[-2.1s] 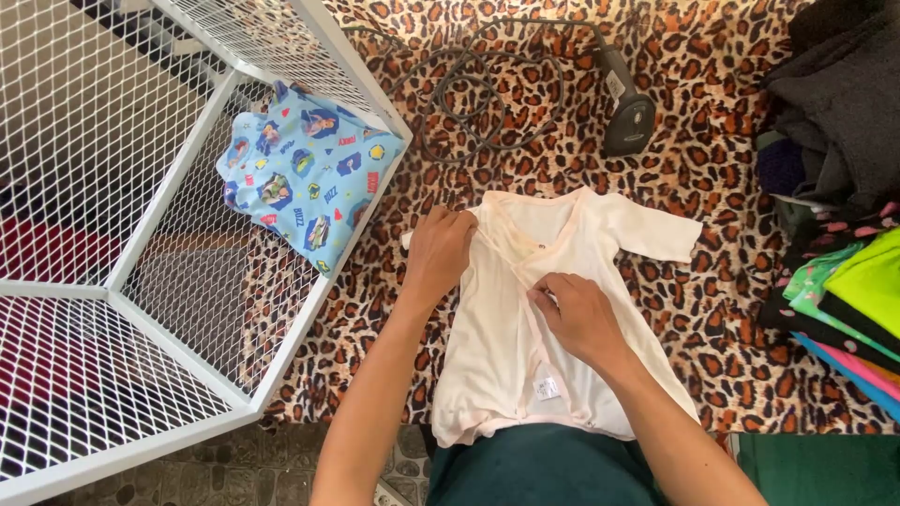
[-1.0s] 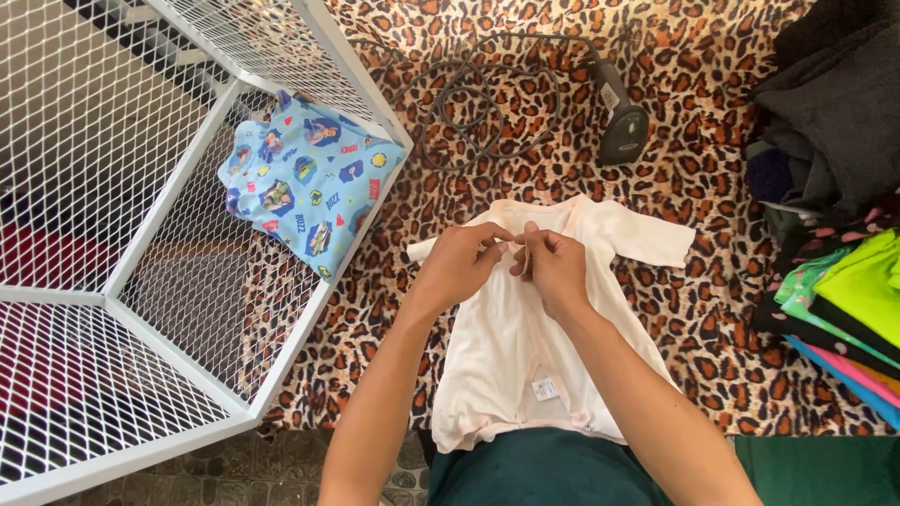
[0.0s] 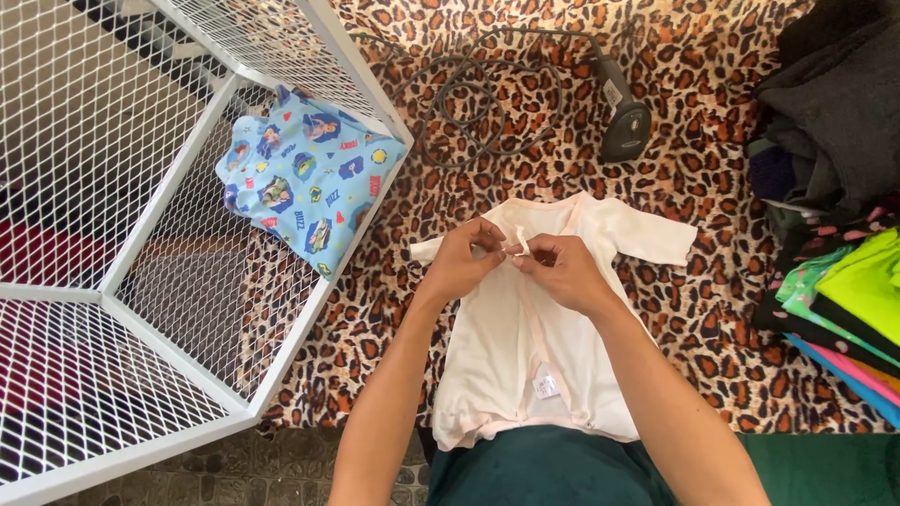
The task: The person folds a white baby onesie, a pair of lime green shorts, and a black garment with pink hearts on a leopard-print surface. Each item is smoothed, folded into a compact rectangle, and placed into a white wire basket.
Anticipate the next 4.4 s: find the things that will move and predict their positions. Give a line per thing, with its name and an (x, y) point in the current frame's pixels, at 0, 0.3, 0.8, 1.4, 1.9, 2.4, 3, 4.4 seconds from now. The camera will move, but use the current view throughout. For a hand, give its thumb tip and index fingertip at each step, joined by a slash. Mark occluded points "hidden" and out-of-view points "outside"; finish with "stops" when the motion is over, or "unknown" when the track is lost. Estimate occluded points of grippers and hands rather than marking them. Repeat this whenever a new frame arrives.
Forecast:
left hand: (504, 257)/(505, 240) (503, 247)/(519, 241) (513, 246)/(525, 249) (493, 242)/(486, 239) (496, 251)/(489, 250) (507, 266)/(504, 265) (492, 257)/(493, 258) (457, 247)/(460, 245)
right hand: (510, 258)/(516, 261) (527, 253)/(524, 259) (526, 251)/(529, 264) (539, 272)/(540, 274) (540, 275)/(542, 271) (518, 273)/(519, 270) (538, 264)/(538, 264) (562, 278)/(557, 276)

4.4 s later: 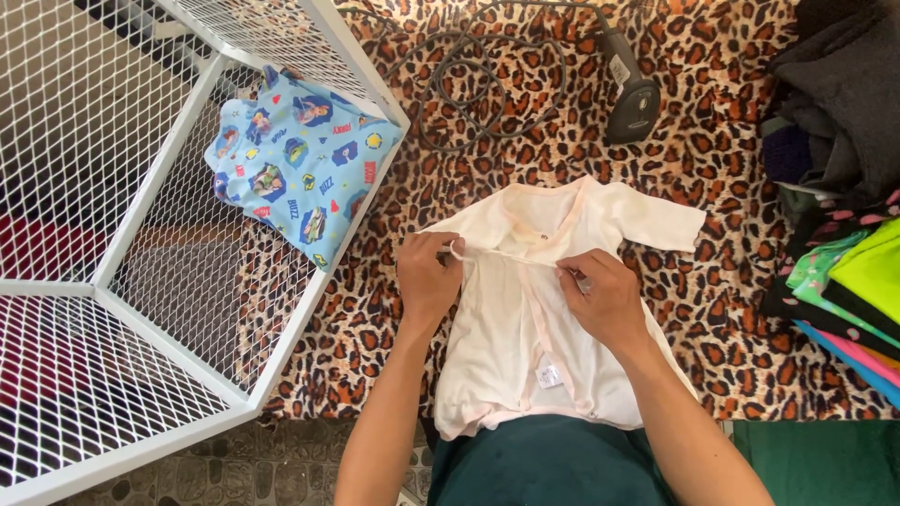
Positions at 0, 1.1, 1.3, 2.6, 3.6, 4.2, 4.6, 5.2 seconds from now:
left hand: (454, 240)/(458, 237) (483, 208)/(469, 206) (475, 200)/(462, 187) (490, 239)/(490, 236) (469, 235)/(478, 232) (480, 259)/(488, 248) (487, 253)/(492, 243) (489, 259)/(471, 245)
right hand: (563, 270)/(559, 268) (623, 231)/(633, 205) (632, 229)/(650, 204) (533, 277)/(533, 277) (495, 240)/(491, 238) stops

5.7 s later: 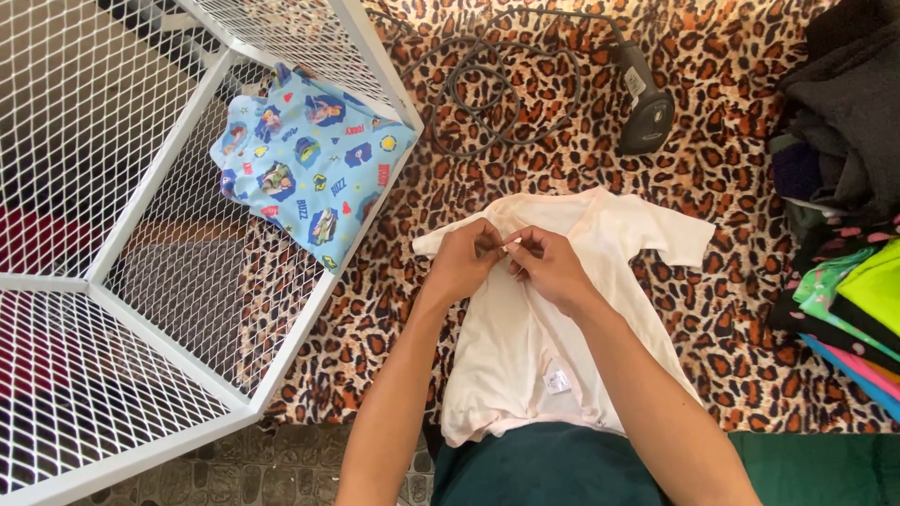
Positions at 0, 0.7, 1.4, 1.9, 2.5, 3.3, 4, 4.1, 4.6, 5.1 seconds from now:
white baby onesie: (551, 318) (548, 317) (558, 313) (571, 301) (582, 298) stops
left hand: (504, 253)/(504, 247) (500, 241)/(511, 236) (473, 223)/(477, 208) (498, 192)/(489, 183) (557, 366)/(568, 364) (556, 426)/(551, 411) (548, 382)/(548, 384) (554, 389)/(547, 394) (557, 391)/(564, 376) (551, 386)/(556, 365)
right hand: (512, 248)/(505, 245) (511, 247)/(515, 254) (584, 244)/(600, 218) (650, 195)/(667, 192) (592, 424)/(597, 401) (595, 434)/(590, 426) (567, 384)/(561, 376) (565, 390)/(556, 382) (583, 386)/(575, 380) (568, 414)/(568, 404)

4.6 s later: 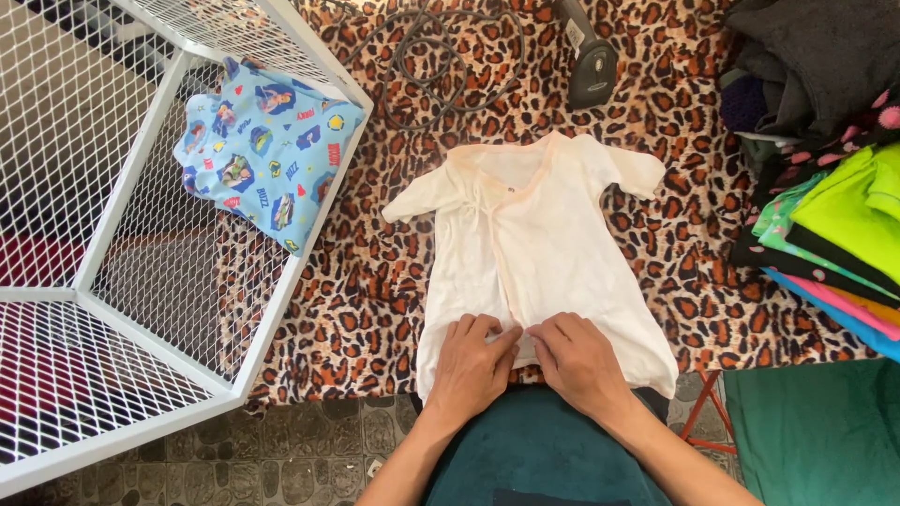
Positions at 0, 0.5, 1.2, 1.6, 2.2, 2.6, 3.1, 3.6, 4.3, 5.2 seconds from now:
white baby onesie: (533, 259) (533, 258) (537, 264) (566, 270) (586, 266) (572, 247) (564, 240) (545, 255) stops
left hand: (513, 344)/(520, 329) (507, 340)/(511, 319) (429, 185)/(420, 178) (516, 138)/(516, 138) (541, 157)/(513, 169) (525, 106)/(508, 119) (560, 346)/(543, 297) (520, 305)/(519, 283) (578, 229)/(545, 142) (550, 217)/(562, 197)
right hand: (540, 338)/(531, 332) (526, 365)/(526, 356) (442, 373)/(421, 370) (638, 384)/(629, 382) (645, 335)/(664, 311) (618, 314)/(621, 313) (609, 327)/(632, 285) (608, 308)/(612, 282) (604, 132)/(625, 144) (619, 153)/(630, 136)

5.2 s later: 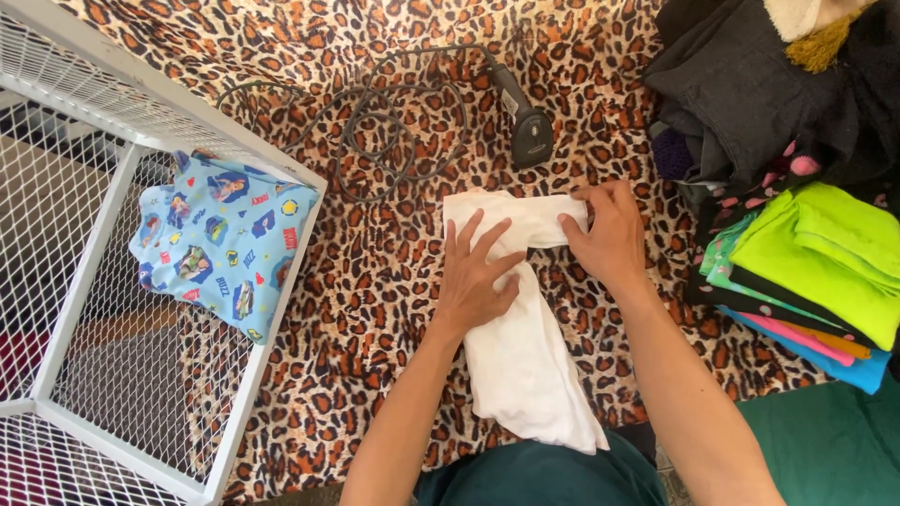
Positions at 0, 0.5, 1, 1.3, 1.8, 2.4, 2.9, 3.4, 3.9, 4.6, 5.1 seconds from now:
white baby onesie: (517, 316) (514, 319) (514, 323) (504, 323) (507, 325) (506, 324) (490, 251) (489, 253) (494, 275) (495, 275) (451, 284)
left hand: (513, 277)/(522, 258) (531, 276)/(514, 217) (523, 273)/(510, 219) (491, 225)/(483, 196) (511, 242)/(520, 204) (481, 405)/(488, 400) (467, 280)/(429, 250) (467, 322)/(431, 273) (465, 338)/(472, 311) (476, 331)/(456, 333) (522, 372)/(502, 364)
right hand: (568, 215)/(576, 198) (550, 230)/(559, 206) (528, 230)/(516, 228) (489, 281)/(486, 269) (493, 321)/(497, 271) (564, 393)/(555, 393) (526, 233)/(541, 214) (529, 305)/(555, 252) (555, 309)/(557, 273) (466, 324)/(482, 299) (493, 287)/(484, 273)

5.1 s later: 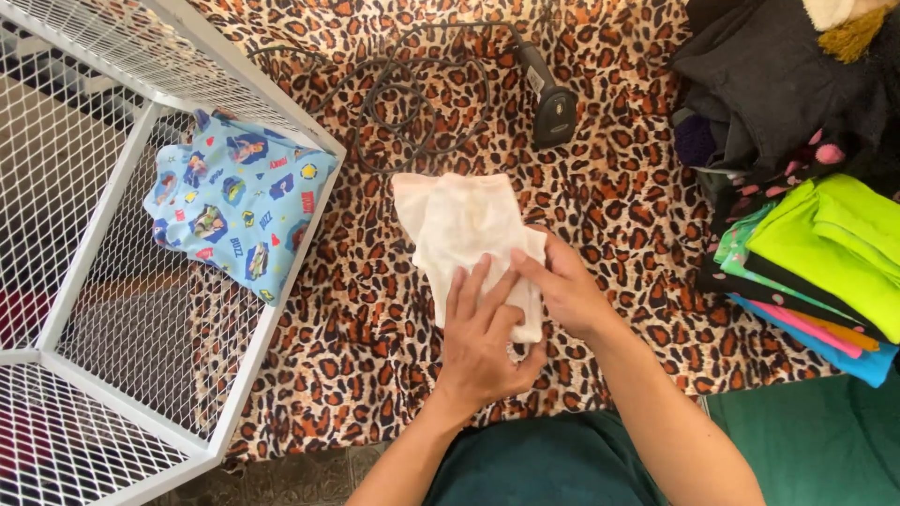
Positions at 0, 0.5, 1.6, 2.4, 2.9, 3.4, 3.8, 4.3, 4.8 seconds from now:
white baby onesie: (471, 246) (504, 264) (496, 266) (464, 256) (183, 192) (225, 235) stops
lime green shorts: (830, 246) (830, 246) (830, 246) (830, 246) (830, 246) (830, 246) (695, 231) (798, 250) (530, 270)
left hand: (536, 338)/(517, 329) (488, 297)/(455, 274) (496, 297)/(488, 253) (439, 308)/(465, 298) (223, 252)/(208, 215) (361, 274)/(344, 252) (620, 267)/(634, 257) (771, 252)/(780, 243) (519, 323)/(522, 302)
right hand: (511, 254)/(502, 241) (530, 273)/(559, 246) (501, 288)/(497, 251) (524, 277)/(499, 265) (264, 184)/(219, 198) (392, 260)/(361, 229) (638, 282)/(640, 255) (793, 275)/(801, 274) (586, 303)/(548, 284)

